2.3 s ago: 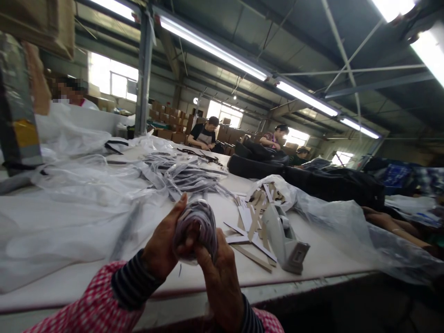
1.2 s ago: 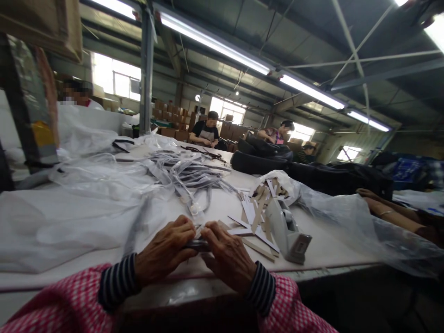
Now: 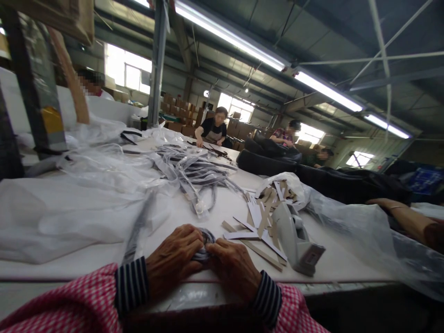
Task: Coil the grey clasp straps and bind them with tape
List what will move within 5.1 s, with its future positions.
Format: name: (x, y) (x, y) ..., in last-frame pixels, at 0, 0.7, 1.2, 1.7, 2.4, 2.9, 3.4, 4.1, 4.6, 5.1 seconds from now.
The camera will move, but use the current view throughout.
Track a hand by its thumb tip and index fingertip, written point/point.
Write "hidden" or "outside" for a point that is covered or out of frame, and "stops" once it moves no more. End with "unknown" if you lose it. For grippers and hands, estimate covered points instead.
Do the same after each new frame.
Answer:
grey clasp strap in plastic sleeve: (203, 245) (205, 246) (204, 241) (206, 238) (183, 223) (187, 225) (186, 224) (193, 217) (207, 223) (207, 225)
white and brown cardboard strip: (240, 235) (240, 235) (240, 235) (240, 235) (244, 226) (226, 220) (210, 224) (200, 236) (211, 248) (209, 252)
left hand: (206, 261)/(203, 258) (204, 264)/(199, 261) (210, 255)/(205, 252) (202, 244)/(194, 244) (184, 213)/(179, 218) (185, 213)/(193, 212) (184, 214)/(184, 218) (201, 215)/(191, 224) (213, 218)/(207, 223) (214, 223)/(205, 228)
right hand: (209, 259)/(208, 258) (215, 250)/(211, 249) (211, 254)/(204, 246) (275, 240)/(272, 242) (249, 231)/(246, 236) (213, 223)/(212, 228) (192, 217)/(194, 220) (201, 245)/(192, 241) (214, 246)/(203, 240) (210, 248)/(198, 243)

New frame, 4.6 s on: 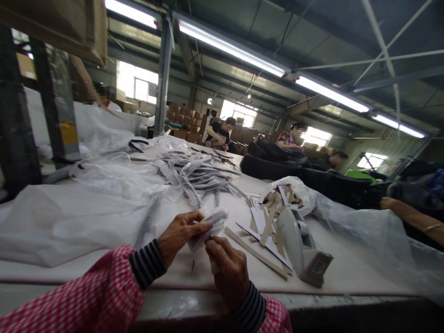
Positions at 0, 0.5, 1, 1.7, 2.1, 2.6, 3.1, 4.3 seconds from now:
grey clasp strap in plastic sleeve: (207, 229) (207, 231) (208, 237) (203, 241) (200, 243) (201, 242) (203, 237) (205, 238)
white and brown cardboard strip: (211, 254) (209, 259) (205, 241) hidden hidden hidden hidden hidden
left hand: (213, 224)/(207, 229) (213, 229)/(205, 234) (207, 242)/(203, 245) (205, 246)/(203, 245) (198, 249)/(201, 238) (199, 239)/(199, 237) (196, 243)/(198, 246) (203, 240)/(201, 242)
right hand: (214, 253)/(203, 246) (210, 254)/(198, 250) (201, 257)/(198, 263) (209, 259)/(203, 259) (203, 253)/(204, 254) (205, 250)/(206, 252) (202, 250)/(205, 250) (199, 249)/(203, 248)

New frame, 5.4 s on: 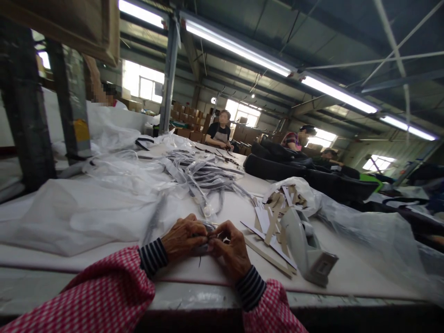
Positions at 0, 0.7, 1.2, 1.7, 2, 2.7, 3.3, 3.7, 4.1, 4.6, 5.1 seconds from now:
grey clasp strap in plastic sleeve: (207, 237) (205, 235) (205, 233) (204, 235) (204, 233) (199, 225) (204, 224) (213, 234) (211, 234) (209, 229) (207, 222)
white and brown cardboard strip: (211, 237) (210, 236) hidden hidden hidden (204, 226) (203, 225) (212, 235) (211, 235) (208, 229) (208, 223)
piece of clear tape: hidden hidden hidden hidden hidden hidden hidden hidden hidden (338, 250) (281, 239)
left hand: (207, 239)/(204, 245) (209, 250)/(206, 245) (208, 245)/(207, 244) (212, 244)/(212, 243) (211, 239)/(207, 241) (205, 230)/(201, 232) (207, 229)/(204, 230) (210, 240)/(212, 234) (207, 240)/(207, 234) (203, 232)/(205, 229) (206, 229)/(205, 228)
right hand: (213, 240)/(215, 236) (212, 236)/(213, 239) (208, 236)/(211, 237) (212, 235)/(210, 240) (213, 230)/(211, 235) (215, 240)/(203, 225) (238, 247)/(237, 219) (331, 245)/(334, 255) (329, 245)/(331, 252) (341, 250)/(343, 258) unknown

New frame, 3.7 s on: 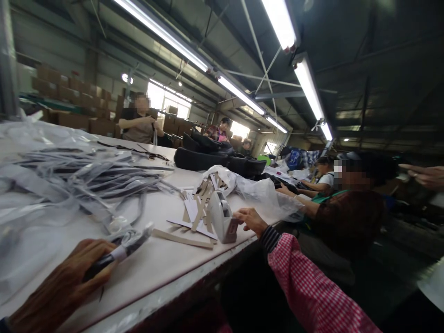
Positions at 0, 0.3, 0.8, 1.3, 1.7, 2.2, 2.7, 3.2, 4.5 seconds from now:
grey clasp strap in plastic sleeve: (121, 252) (121, 253) (116, 248) (110, 242) (112, 241) (109, 239) (110, 238) (98, 244) hidden
grey clasp strap in plastic sleeve: hidden hidden hidden hidden outside outside outside outside (12, 254)
white and brown cardboard strip: (119, 253) (120, 254) (116, 248) (111, 243) (113, 242) (111, 240) (106, 238) (102, 241) hidden
piece of clear tape: hidden hidden (238, 215) (197, 224) (142, 237) (113, 241) (109, 238) hidden hidden
left hand: (115, 262)/(118, 253) (113, 262)/(115, 255) (106, 256)/(110, 251) (108, 251)/(109, 250) (107, 249)/(107, 253) (107, 247)/(106, 253) (105, 238)/(97, 254) (110, 238)/(98, 254) (30, 253)/(44, 236)

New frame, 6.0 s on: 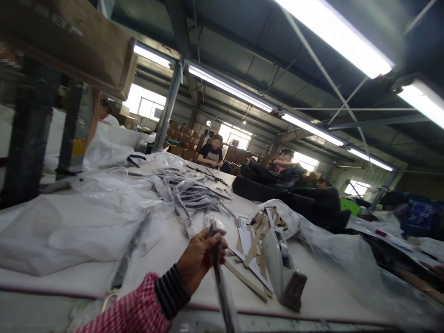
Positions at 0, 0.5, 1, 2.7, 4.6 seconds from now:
grey clasp strap in plastic sleeve: (220, 277) (219, 270) (244, 275) (283, 304) (249, 322)
left hand: (223, 235)/(222, 234) (209, 224)/(211, 221) (200, 232)/(210, 253) (232, 312)/outside (241, 332)/outside

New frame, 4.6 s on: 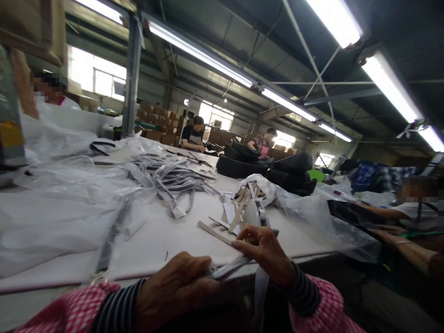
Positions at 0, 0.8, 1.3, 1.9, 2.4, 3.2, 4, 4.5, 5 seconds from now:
grey clasp strap in plastic sleeve: (228, 268) (211, 242) (220, 222) (220, 255) (206, 205) (194, 255) (188, 225) (182, 227) (173, 235)
left hand: (221, 277)/(204, 292) (211, 231)/(206, 238) (222, 194)/(223, 215) (220, 262)/(204, 272) unknown
right hand: (232, 241)/(239, 246) (230, 267)/(229, 251) (222, 237)/(216, 228) (237, 224)/(240, 219) (201, 251)/(193, 247) (219, 263)/(218, 244) unknown

